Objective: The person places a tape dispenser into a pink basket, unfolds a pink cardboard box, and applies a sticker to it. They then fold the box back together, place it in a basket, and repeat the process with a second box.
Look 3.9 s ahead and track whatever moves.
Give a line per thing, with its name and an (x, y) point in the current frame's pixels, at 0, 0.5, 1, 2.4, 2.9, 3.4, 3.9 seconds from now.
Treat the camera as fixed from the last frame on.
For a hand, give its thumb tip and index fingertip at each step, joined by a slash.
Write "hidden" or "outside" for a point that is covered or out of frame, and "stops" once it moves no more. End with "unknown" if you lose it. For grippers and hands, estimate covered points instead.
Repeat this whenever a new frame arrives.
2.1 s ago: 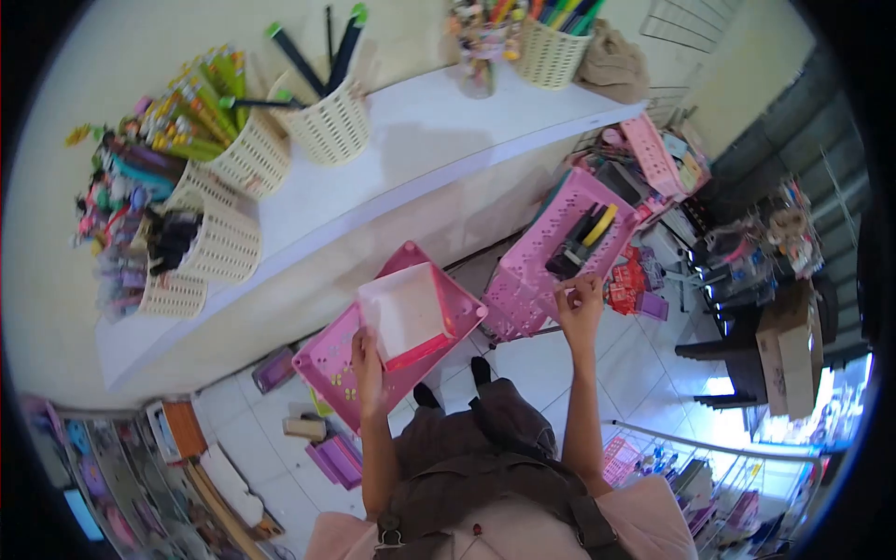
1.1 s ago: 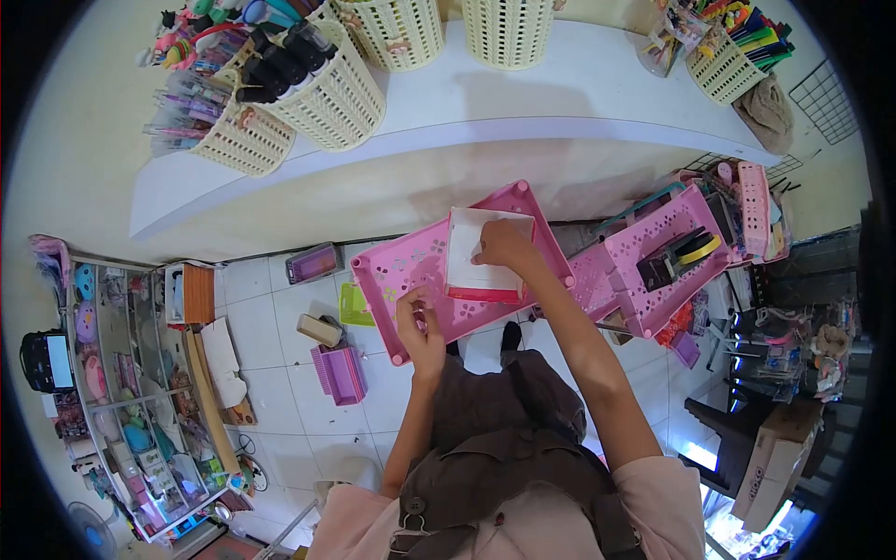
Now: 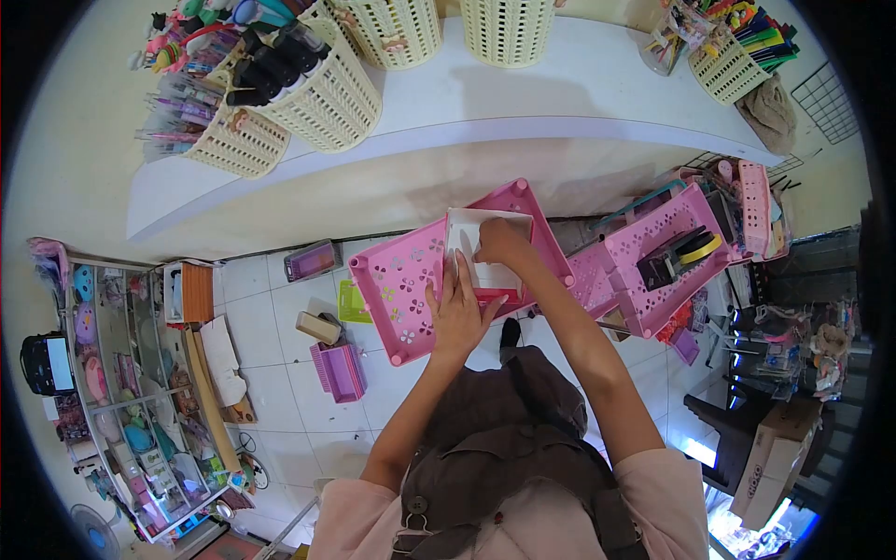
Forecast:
left hand: (503, 298)/(456, 255) (503, 296)/(471, 264) (503, 299)/(470, 267) (515, 299)/(484, 258) (527, 305)/(520, 268) (518, 309)/(478, 261) (443, 277)/(415, 251)
right hand: (475, 262)/(487, 248) (475, 261)/(492, 243) (476, 259)/(491, 248) (513, 255)/(519, 242) (526, 263)/(533, 238) stops

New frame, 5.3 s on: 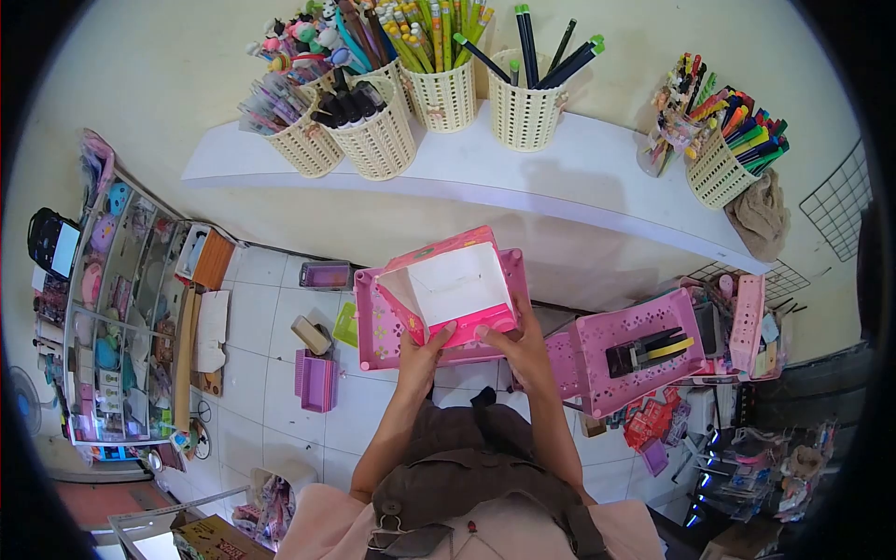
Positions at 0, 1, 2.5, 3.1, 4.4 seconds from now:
pink cardboard box with white interior: (451, 288) (471, 303) (469, 301) (465, 305) (469, 309)
left hand: (451, 321)/(445, 309) (452, 339)/(446, 310) (458, 344)/(460, 342) (404, 334)/(399, 312) (454, 355)/(440, 321)
right hand: (480, 331)/(500, 289) (648, 365)/(641, 366) (616, 381)/(620, 384) (448, 331)/(449, 325) (456, 327)/(459, 312)

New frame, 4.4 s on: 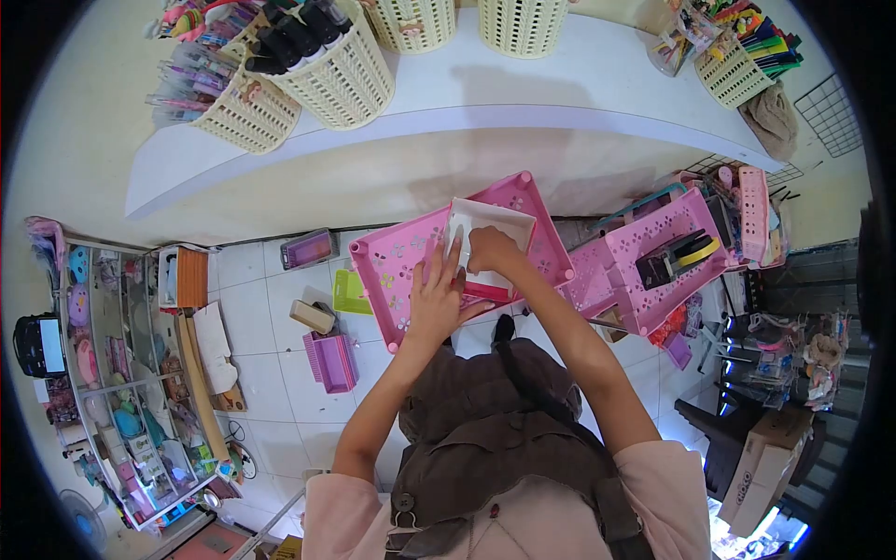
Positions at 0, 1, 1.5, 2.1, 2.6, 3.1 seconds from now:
pink cardboard box with white interior: (487, 249) (487, 252) (486, 251) (478, 242) (407, 279) (432, 237)
left hand: (487, 305)/(460, 272) (463, 300)/(458, 277) (474, 299)/(489, 274) (481, 299)/(511, 278) (365, 328)/(360, 312) (392, 277)/(392, 262)
right hand: (476, 272)/(474, 254) (491, 280)/(488, 270) (504, 253)/(515, 245) (519, 257)/(520, 228) (447, 272)/(442, 248) (680, 277)/(715, 269)

